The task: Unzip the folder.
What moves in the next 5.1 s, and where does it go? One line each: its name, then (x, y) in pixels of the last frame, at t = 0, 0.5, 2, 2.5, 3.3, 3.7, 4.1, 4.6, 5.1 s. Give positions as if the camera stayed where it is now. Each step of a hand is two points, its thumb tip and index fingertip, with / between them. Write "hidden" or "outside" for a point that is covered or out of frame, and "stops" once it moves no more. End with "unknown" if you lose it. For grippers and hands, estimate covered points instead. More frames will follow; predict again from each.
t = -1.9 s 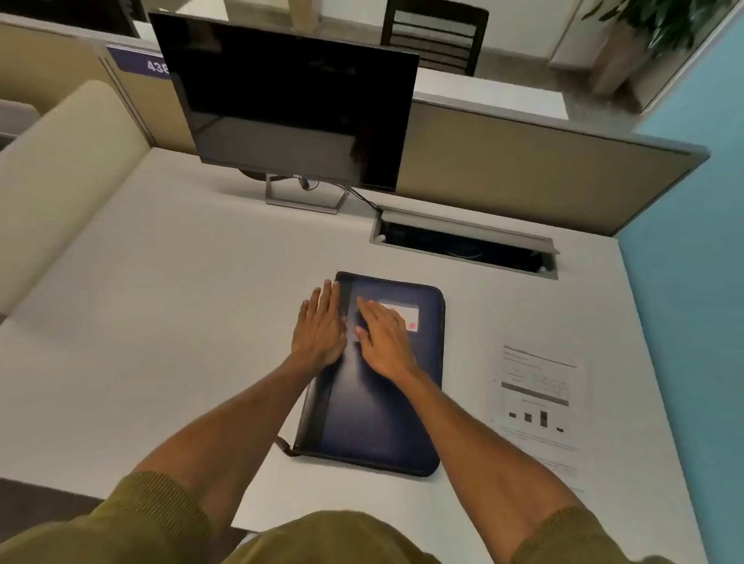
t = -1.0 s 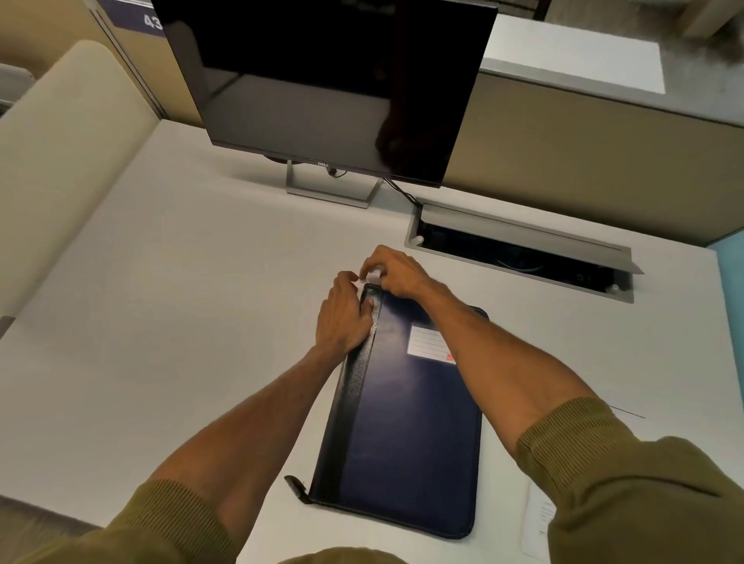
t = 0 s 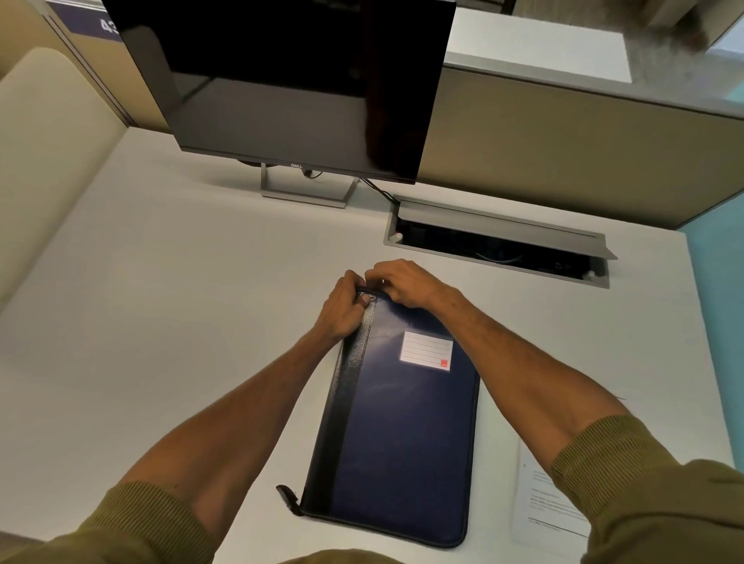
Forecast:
dark blue zip folder: (395, 413) (393, 412) (384, 402) (382, 400) (383, 396) (382, 403) (385, 400) (387, 403) (391, 411)
left hand: (365, 297)/(362, 290) (359, 296)/(354, 289) (437, 299)/(437, 289) (454, 362)/(471, 354) (444, 401)/(464, 381) (441, 498)/(464, 476) (447, 489)/(469, 463) (329, 464)/(298, 445) (340, 473)/(304, 448)
right hand: (381, 287)/(374, 290) (391, 287)/(386, 292) (468, 328)/(465, 329) (469, 389)/(467, 388) (470, 511)/(466, 511) (464, 506)/(464, 508) (440, 537)/(446, 536) (431, 537)/(433, 545) (330, 546)/(333, 547)

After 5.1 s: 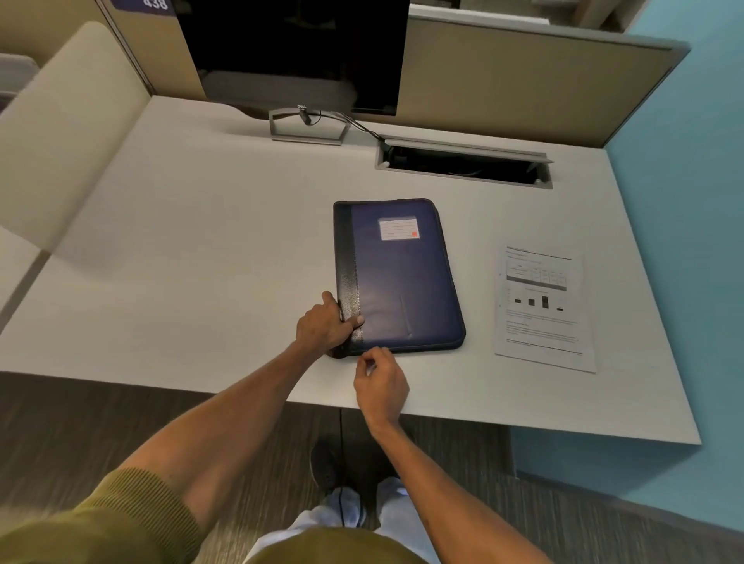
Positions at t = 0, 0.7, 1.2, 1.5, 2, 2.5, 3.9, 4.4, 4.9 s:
dark blue zip folder: (395, 274) (394, 274) (394, 278) (397, 278) (398, 277) (399, 271) (397, 270) (399, 273) (408, 267)
left hand: (361, 316)/(330, 307) (343, 347)/(336, 344) (370, 364)/(356, 362) (364, 362)/(358, 364) (343, 368)/(335, 366) (345, 361)/(340, 353) (372, 278)/(360, 258) (379, 276)/(369, 254) (385, 266)/(373, 254)
right hand: (359, 362)/(362, 360) (377, 356)/(379, 343) (382, 362)/(367, 331) (376, 358)/(359, 326) (391, 356)/(370, 326) (388, 349)/(368, 323) (445, 283)/(457, 271) (450, 282)/(461, 276) (465, 246)/(463, 266)

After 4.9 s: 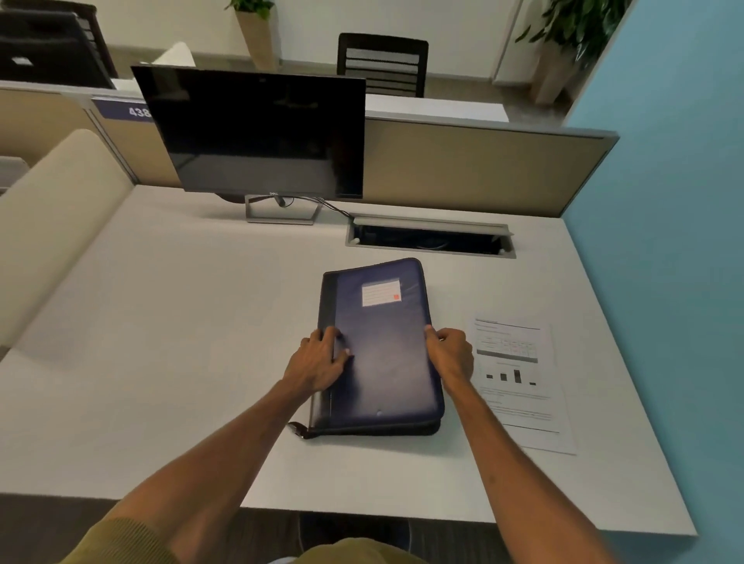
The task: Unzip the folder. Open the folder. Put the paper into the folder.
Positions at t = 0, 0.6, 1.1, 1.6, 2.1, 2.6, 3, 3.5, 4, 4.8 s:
dark blue zip folder: (377, 347) (355, 361) (318, 355) (310, 356) stops
printed white paper: (517, 381) (517, 381) (517, 381) (517, 381) (517, 381) (517, 381) (517, 381) (517, 381) (518, 382) (523, 334)
left hand: (350, 349)/(339, 336) (336, 272)/(321, 247) (242, 297)/(236, 266) (214, 350)/(189, 312) (227, 345)/(200, 323) (237, 345)/(219, 318) (347, 342)/(345, 314) (465, 356)/(464, 329) (480, 358)/(465, 347) (498, 309)/(494, 307)
right hand: (429, 326)/(428, 346) (340, 276)/(329, 300) (292, 352)/(295, 321) (292, 386)/(293, 344) (288, 385)/(293, 345) (300, 373)/(306, 335) (396, 361)/(403, 332) (508, 368)/(518, 342) (544, 381)/(566, 372) (562, 329)/(553, 320)

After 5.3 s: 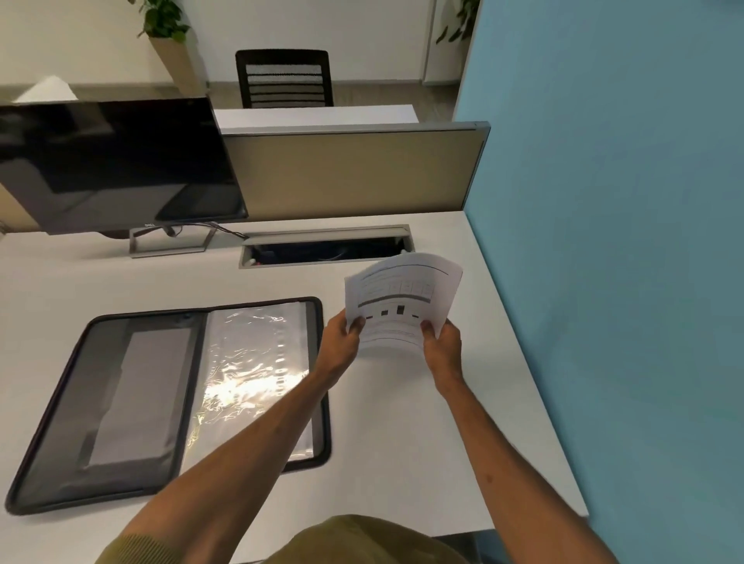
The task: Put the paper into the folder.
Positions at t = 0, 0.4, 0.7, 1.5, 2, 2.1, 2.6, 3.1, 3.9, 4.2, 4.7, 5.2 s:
printed white paper: (399, 305) (362, 298) (301, 311) (265, 277) (279, 235) (273, 235) (268, 213) (248, 198) (234, 247) (244, 253) (256, 257) (259, 256)
left hand: (363, 317)/(367, 306) (328, 298)/(335, 301) (266, 314)/(275, 313) (196, 303)/(208, 309) (239, 335)/(240, 310) (239, 335)/(241, 312) (235, 333)/(235, 318) (230, 317)/(237, 310) (235, 313)/(241, 311) (237, 320)/(240, 310) (254, 326)/(254, 313) (230, 310)/(231, 309)
right hand: (424, 322)/(427, 315) (394, 311)/(392, 302) (335, 296)/(334, 308) (300, 274)/(306, 269) (306, 250)/(312, 242) (301, 250)/(307, 242) (296, 234)/(299, 229) (278, 222)/(279, 219) (265, 249)/(268, 245) (276, 252)/(280, 250) (287, 259)/(292, 253) (287, 257)/(293, 252)

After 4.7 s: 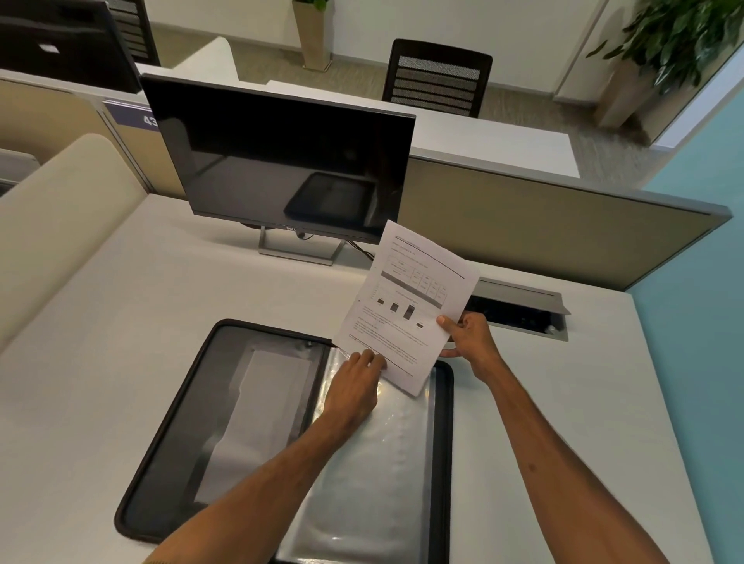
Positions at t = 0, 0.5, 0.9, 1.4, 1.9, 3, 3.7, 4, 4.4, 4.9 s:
printed white paper: (405, 307) (407, 306) (398, 302) (400, 308) (399, 308) (385, 347) (378, 377) (379, 383) (377, 401) (368, 438)
left hand: (379, 381)/(382, 365) (358, 355)/(358, 353) (343, 347)/(350, 348) (331, 353)/(347, 349) (333, 343)/(337, 336) (347, 335)/(345, 332) (368, 367)/(367, 358) (367, 366)/(368, 362) (371, 361)/(369, 357) (373, 362)/(372, 355)
right hand: (439, 321)/(442, 311) (440, 317)/(443, 309) (431, 308)/(433, 302) (434, 311)/(436, 305) (433, 308)/(435, 301) (420, 323)/(422, 316) (413, 338)/(414, 334) (409, 322)/(412, 316) (413, 331)/(406, 324) (404, 359)/(396, 355)

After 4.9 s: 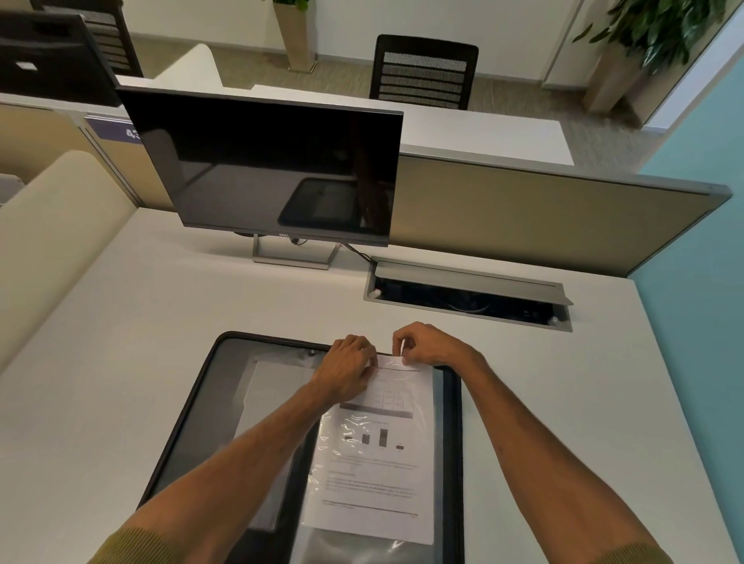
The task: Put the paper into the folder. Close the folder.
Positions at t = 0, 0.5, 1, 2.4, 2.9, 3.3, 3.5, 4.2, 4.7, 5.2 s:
dark blue zip folder: (307, 458) (307, 458) (307, 458) (298, 467) (289, 497) (318, 552) outside (404, 493) (389, 466) (389, 466)
printed white paper: (375, 443) (374, 455) (371, 478) (379, 462) (379, 462) (379, 462) (379, 462) hidden hidden hidden
left hand: (375, 366)/(374, 359) (377, 367)/(376, 363) (372, 368)/(373, 365) (169, 442)/(171, 420) (129, 426)/(149, 418) (228, 418)/(243, 401) (301, 427)/(308, 391) (398, 475)/(394, 426) (383, 469)/(380, 423) (357, 480)/(351, 433)
right hand: (406, 362)/(398, 357) (388, 353)/(400, 365) (399, 381)/(395, 378) (268, 444)/(291, 410) (267, 440)/(288, 406) (280, 444)/(281, 424) (327, 438)/(322, 429) (471, 470)/(473, 458) (429, 482)/(440, 444) (404, 490)/(419, 444)

